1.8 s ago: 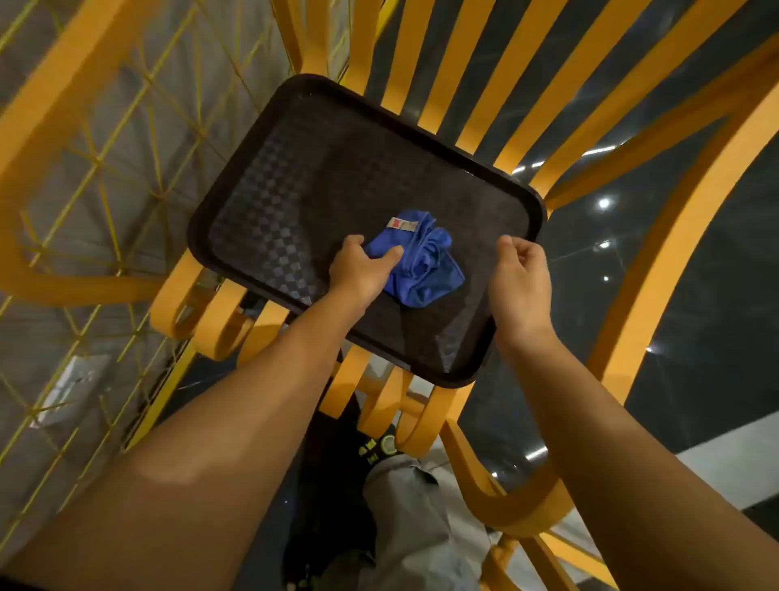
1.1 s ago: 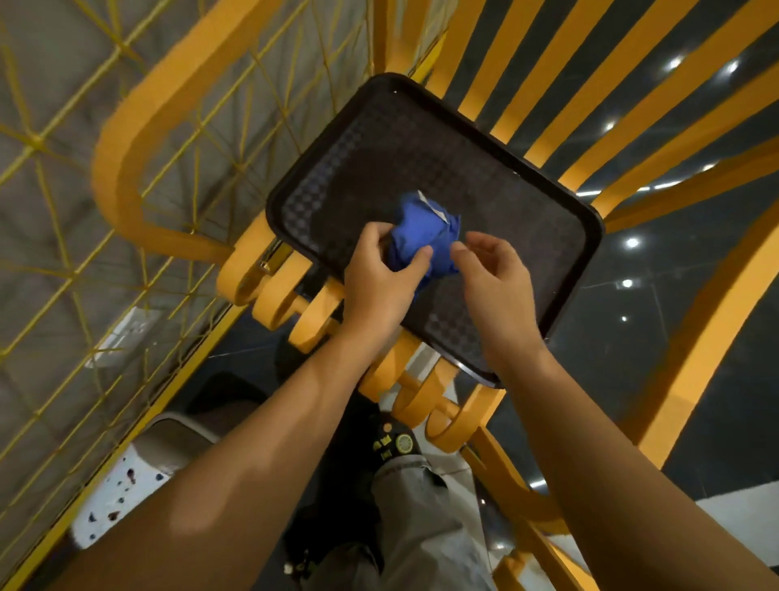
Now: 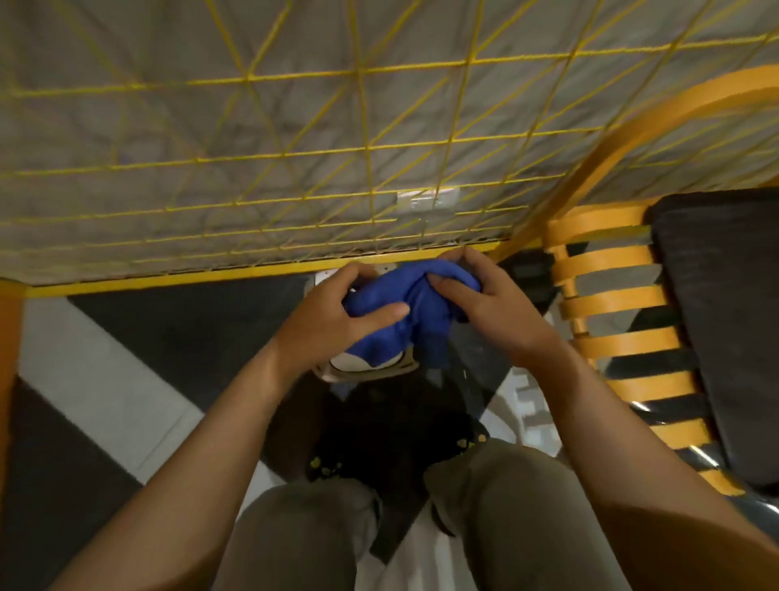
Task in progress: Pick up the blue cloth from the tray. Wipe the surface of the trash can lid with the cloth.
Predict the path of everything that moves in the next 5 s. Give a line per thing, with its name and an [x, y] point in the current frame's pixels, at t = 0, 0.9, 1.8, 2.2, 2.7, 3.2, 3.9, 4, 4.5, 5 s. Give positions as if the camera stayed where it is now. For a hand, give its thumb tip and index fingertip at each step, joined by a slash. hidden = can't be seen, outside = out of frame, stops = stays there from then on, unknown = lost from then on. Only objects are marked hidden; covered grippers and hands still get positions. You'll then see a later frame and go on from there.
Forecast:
blue cloth: [404, 305] [369, 396] [335, 410] [345, 404] [365, 399] [392, 383] [438, 303] [439, 298] [388, 281] [396, 284]
left hand: [402, 310]/[394, 292] [361, 376]/[373, 363] [313, 384]/[335, 360] [309, 360]/[347, 369] [345, 369]/[347, 364] [354, 361]/[371, 362] [378, 329]/[358, 284] [382, 327]/[362, 275] [383, 323]/[363, 268] [383, 323]/[364, 266]
right hand: [432, 278]/[430, 271] [382, 454]/[367, 369] [362, 410]/[351, 413] [371, 411]/[341, 369] [369, 393]/[352, 387] [404, 367]/[369, 359] [429, 301]/[440, 290] [426, 300]/[438, 281] [384, 283]/[379, 258] [396, 287]/[389, 262]

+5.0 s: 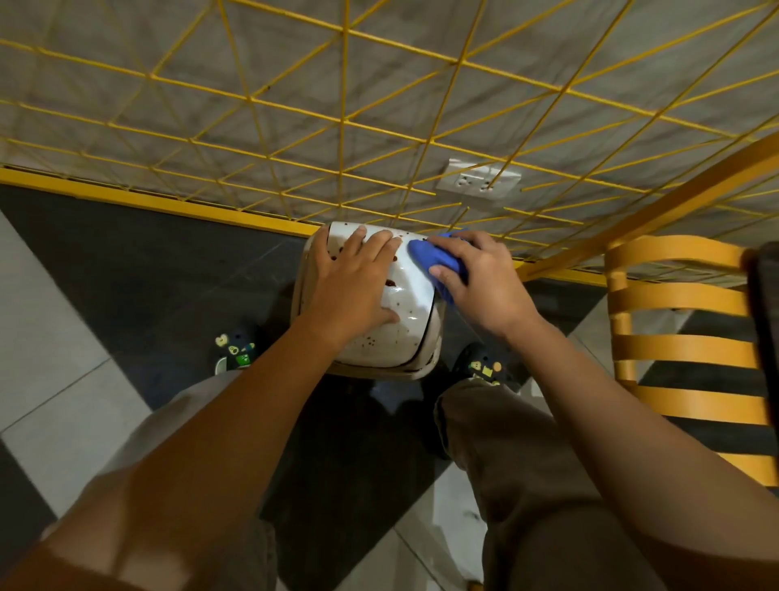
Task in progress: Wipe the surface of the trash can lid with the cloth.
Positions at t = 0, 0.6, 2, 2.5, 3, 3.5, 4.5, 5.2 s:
blue cloth: [435, 260] [433, 268] [433, 302] [407, 280] [350, 279] [378, 256] [362, 253] [391, 265]
left hand: [402, 307]/[399, 226] [403, 311]/[401, 229] [401, 306]/[398, 215] [387, 248]/[396, 261] [353, 236]/[376, 253] [387, 281]/[372, 235] [366, 266]/[350, 223] [393, 281]/[377, 238]
right hand: [435, 264]/[432, 230] [430, 281]/[423, 248] [423, 301]/[425, 272] [425, 276]/[393, 264] [380, 277]/[389, 248] [415, 298]/[422, 249] stops

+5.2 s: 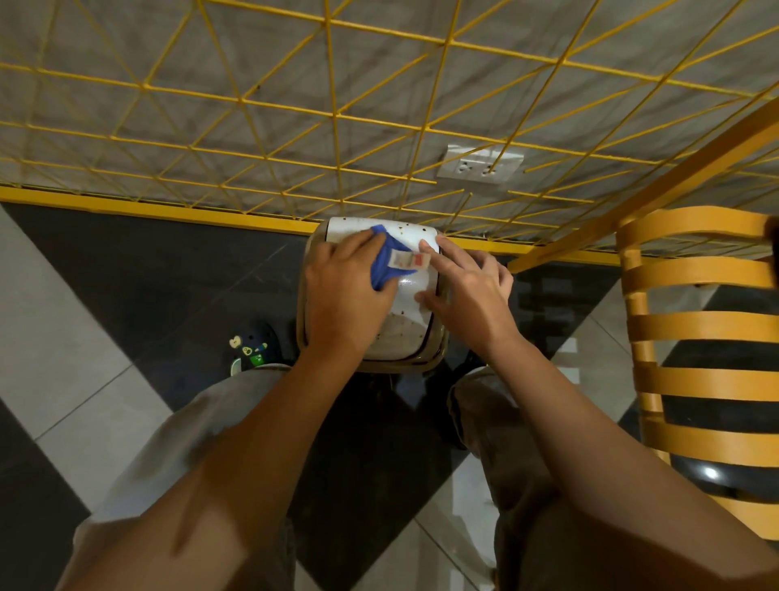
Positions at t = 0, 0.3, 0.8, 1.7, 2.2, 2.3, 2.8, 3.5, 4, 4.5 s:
blue cloth: [391, 257] [342, 241] [344, 242] [312, 249] [321, 247] [310, 249] [328, 255] [362, 263] [430, 280] [439, 286]
left hand: [394, 274]/[375, 232] [349, 247]/[326, 216] [356, 250]/[333, 224] [327, 246]/[304, 232] [334, 243]/[310, 226] [319, 239]/[304, 244] [338, 263]/[314, 237] [365, 254]/[346, 232] [422, 316]/[427, 253] [347, 253]/[358, 226]
right hand: [419, 291]/[423, 239] [418, 290]/[423, 238] [419, 290]/[423, 239] [419, 290]/[424, 238] [419, 290]/[424, 238] [419, 290]/[424, 238] [418, 290]/[423, 237] [425, 244]/[431, 211] [429, 251]/[405, 252] [429, 298]/[449, 255]

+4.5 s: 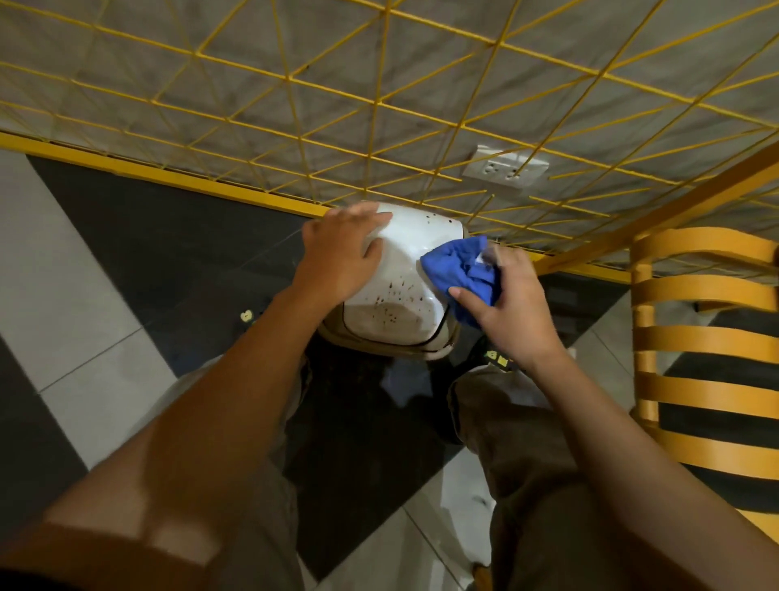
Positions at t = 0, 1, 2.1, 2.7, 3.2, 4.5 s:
blue cloth: [463, 275] [418, 295] [407, 281] [367, 321] [364, 303] [382, 332]
left hand: [377, 235]/[390, 211] [366, 230]/[400, 210] [391, 244]/[399, 209] stops
right hand: [453, 286]/[475, 247] [430, 314]/[422, 271] [410, 295]/[411, 255] [376, 343]/[372, 304] [371, 315]/[367, 278] [383, 350]/[379, 321]

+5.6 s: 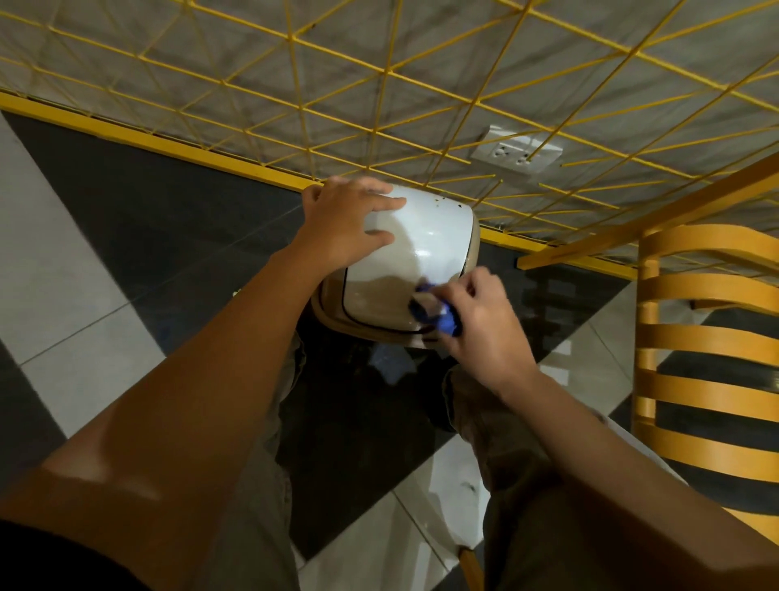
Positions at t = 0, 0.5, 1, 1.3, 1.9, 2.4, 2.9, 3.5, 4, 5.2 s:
blue cloth: [436, 311] [421, 332] [424, 327] [409, 332] [378, 341] [487, 331] [509, 233] [450, 201] [459, 186] [364, 141]
left hand: [398, 228]/[406, 193] [396, 229]/[406, 193] [398, 230]/[408, 194] [398, 230]/[406, 195] [397, 231]/[406, 193] [411, 246]/[410, 193] [424, 287]/[428, 216] [413, 279]/[429, 211] [427, 259]/[435, 213] [374, 134]/[374, 114]
right hand: [440, 330]/[438, 291] [431, 355]/[434, 324] [434, 353]/[440, 323] [410, 346]/[419, 324] [389, 362]/[387, 334] [477, 333]/[494, 297] [503, 221]/[532, 204] [445, 189]/[456, 164] [456, 173]/[481, 161] [441, 245]/[469, 197]

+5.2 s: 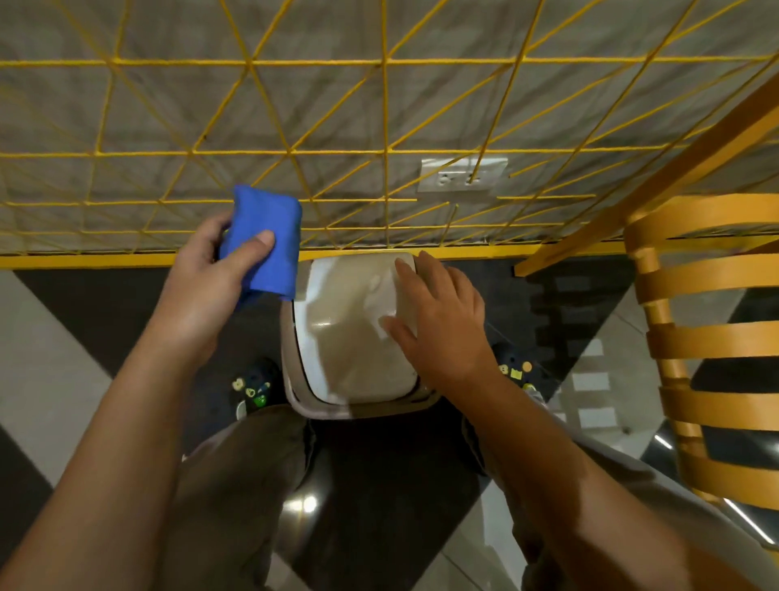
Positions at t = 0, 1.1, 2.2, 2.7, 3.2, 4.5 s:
blue cloth: [263, 241] [379, 237] [314, 243] [376, 239] [365, 238] [274, 381]
left hand: [269, 232]/[266, 212] [389, 240]/[379, 243] [327, 242]/[309, 251] [381, 244]/[374, 242] [372, 242]/[362, 246] [274, 376]/[276, 377]
right hand: [383, 313]/[401, 253] [384, 342]/[403, 268] [381, 327]/[400, 253] [384, 340]/[404, 269] [382, 334]/[402, 262] [382, 329]/[401, 255]

